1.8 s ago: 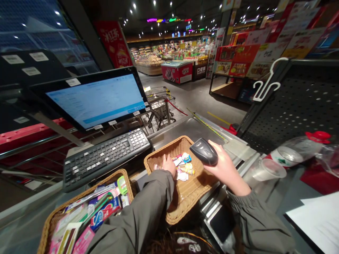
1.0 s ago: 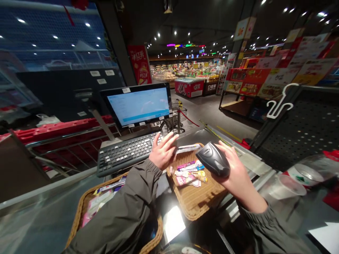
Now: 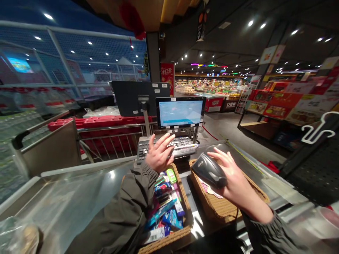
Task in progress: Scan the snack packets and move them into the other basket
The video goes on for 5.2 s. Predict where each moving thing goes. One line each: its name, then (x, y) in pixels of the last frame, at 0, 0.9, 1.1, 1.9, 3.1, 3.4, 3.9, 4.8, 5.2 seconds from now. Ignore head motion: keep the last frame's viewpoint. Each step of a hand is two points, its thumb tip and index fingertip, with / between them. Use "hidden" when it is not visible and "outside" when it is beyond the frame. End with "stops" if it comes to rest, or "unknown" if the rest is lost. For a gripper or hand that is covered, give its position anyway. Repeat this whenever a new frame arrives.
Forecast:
black barcode scanner: (209, 170) (193, 175) (199, 173) (253, 172) (258, 167) (258, 164) (223, 167) (194, 177) (196, 178)
long silver-white snack stick: (185, 149) (154, 176) (155, 179) hidden hidden hidden hidden hidden hidden
pink and cream lollipop packet: (218, 191) (218, 191) (218, 191) (218, 191) hidden (224, 149) (188, 142) (159, 154) (158, 171)
left hand: (173, 154)/(175, 150) (145, 181)/(146, 180) (147, 185)/(147, 180) (217, 189)/(218, 181) (224, 176)/(226, 177) (220, 145)/(218, 147) (179, 139)/(179, 143) (147, 154)/(148, 158) (151, 170)/(151, 174)
right hand: (211, 180)/(205, 168) (197, 185)/(191, 172) (202, 183)/(196, 171) (253, 181)/(250, 166) (257, 175)/(256, 159) (255, 172)/(256, 156) (225, 174)/(221, 161) (197, 186)/(190, 171) (200, 188)/(192, 174)

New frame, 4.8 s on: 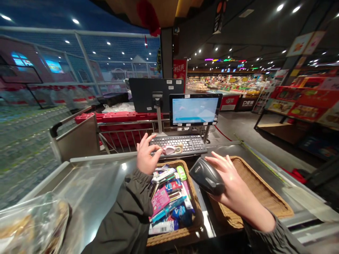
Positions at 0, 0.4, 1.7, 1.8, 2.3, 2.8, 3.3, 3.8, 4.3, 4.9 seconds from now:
black barcode scanner: (207, 176) (209, 177) (261, 172) (268, 173) (284, 177) (286, 178) (295, 178) (246, 169) (215, 178) (209, 185)
pink and cream lollipop packet: (172, 150) (169, 166) hidden hidden hidden hidden hidden (182, 214) stops
yellow snack stick: (235, 191) (235, 191) (235, 191) (235, 191) (235, 191) (240, 192) (250, 164) (206, 145) (177, 151) (167, 156)
left hand: (161, 149)/(161, 153) (163, 164)/(163, 169) (220, 177)/(220, 173) (225, 178)/(226, 175) (234, 182)/(236, 184) (236, 182)/(240, 183) (239, 160)/(238, 163) (194, 149)/(193, 154) (164, 158)/(164, 162) (154, 164)/(155, 167)
right hand: (211, 185)/(204, 170) (214, 188)/(205, 173) (262, 181)/(259, 167) (267, 182)/(266, 168) (283, 186)/(281, 172) (284, 186)/(284, 171) (288, 186)/(291, 170) (247, 179)/(243, 164) (219, 187)/(211, 172) (215, 196)/(204, 178)

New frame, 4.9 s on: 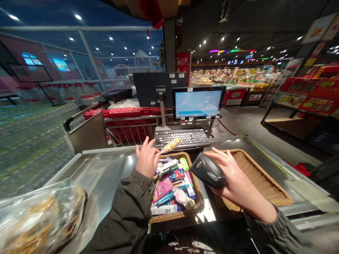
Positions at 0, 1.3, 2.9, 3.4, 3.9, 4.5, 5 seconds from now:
black barcode scanner: (209, 171) (245, 165) (279, 168) (270, 166) (237, 160) (211, 161) (208, 162)
yellow snack stick: (170, 146) (186, 178) stops
pink and cream lollipop packet: hidden hidden (240, 165) (244, 155) (223, 133) (191, 137) (181, 152)
left hand: (158, 153)/(159, 156) (181, 177)/(182, 171) (225, 174)/(231, 176) (233, 149)/(233, 153) (206, 133)/(206, 136) (178, 136)/(180, 140) (172, 148)/(172, 152)
right hand: (214, 180)/(204, 164) (248, 176)/(242, 160) (276, 174)/(275, 161) (269, 173)/(268, 159) (241, 166)/(237, 154) (216, 167)/(208, 155) (212, 170)/(206, 158)

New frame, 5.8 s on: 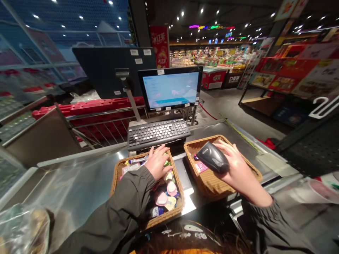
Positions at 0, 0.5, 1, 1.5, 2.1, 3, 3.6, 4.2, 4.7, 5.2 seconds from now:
black barcode scanner: (212, 158) (253, 157) (249, 153) (249, 152) (238, 149) (191, 163) (182, 176) (193, 174) (201, 171) (232, 160)
magenta candy stick: (214, 149) (214, 149) (214, 148) (214, 149) (213, 131) (150, 145) (150, 151) (154, 154) (163, 171) (168, 163)
left hand: (171, 167)/(170, 164) (205, 150)/(204, 152) (205, 156)/(207, 158) (209, 153)/(209, 154) (199, 128)/(197, 132) (133, 149)/(136, 149) (133, 159)/(134, 159) (140, 159)/(142, 161) (163, 176)/(162, 172) (173, 178)/(170, 169)
right hand: (217, 168)/(211, 154) (251, 166)/(252, 151) (248, 160)/(247, 146) (248, 160)/(247, 146) (239, 158)/(236, 145) (196, 174)/(188, 159) (188, 183)/(176, 166) (200, 184)/(189, 169) (208, 181)/(198, 166) (235, 171)/(229, 157)

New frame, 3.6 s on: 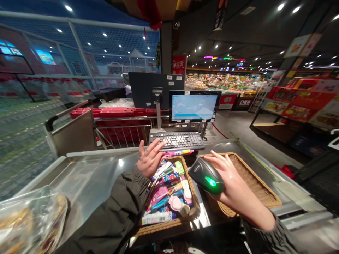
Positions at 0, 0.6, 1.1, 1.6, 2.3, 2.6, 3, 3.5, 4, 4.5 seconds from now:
black barcode scanner: (206, 176) (215, 177) (221, 177) (249, 172) (277, 176) stops
magenta candy stick: (177, 152) (175, 158) (179, 177) (184, 176) stops
left hand: (165, 156)/(164, 157) (165, 158)/(166, 161) (180, 180)/(178, 176) (190, 183)/(188, 175) (221, 168)/(220, 170) (237, 171)/(236, 171) (237, 171)/(237, 170) (234, 170)/(232, 170) (227, 166)/(225, 166) (234, 164)/(235, 160)
right hand: (211, 183)/(201, 166) (221, 187)/(211, 172) (227, 186)/(219, 171) (253, 183)/(247, 169) (274, 184)/(274, 170) stops

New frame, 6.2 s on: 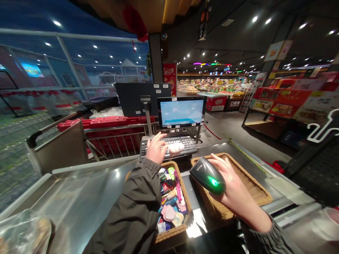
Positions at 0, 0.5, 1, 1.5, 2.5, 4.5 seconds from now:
black barcode scanner: (208, 176) (205, 176) (196, 176) (190, 177) (218, 171) (267, 171)
white egg-shaped candy packet: (176, 148) (172, 149) (156, 158) (156, 170) hidden (194, 157)
left hand: (166, 146)/(168, 150) (162, 147)/(164, 150) (149, 155)/(150, 158) (150, 166)/(152, 171) (175, 166)/(175, 164) (235, 176)/(233, 172)
right hand: (210, 186)/(203, 170) (211, 186)/(201, 168) (201, 186)/(193, 172) (195, 188)/(187, 173) (222, 182)/(216, 167) (266, 179)/(264, 167)

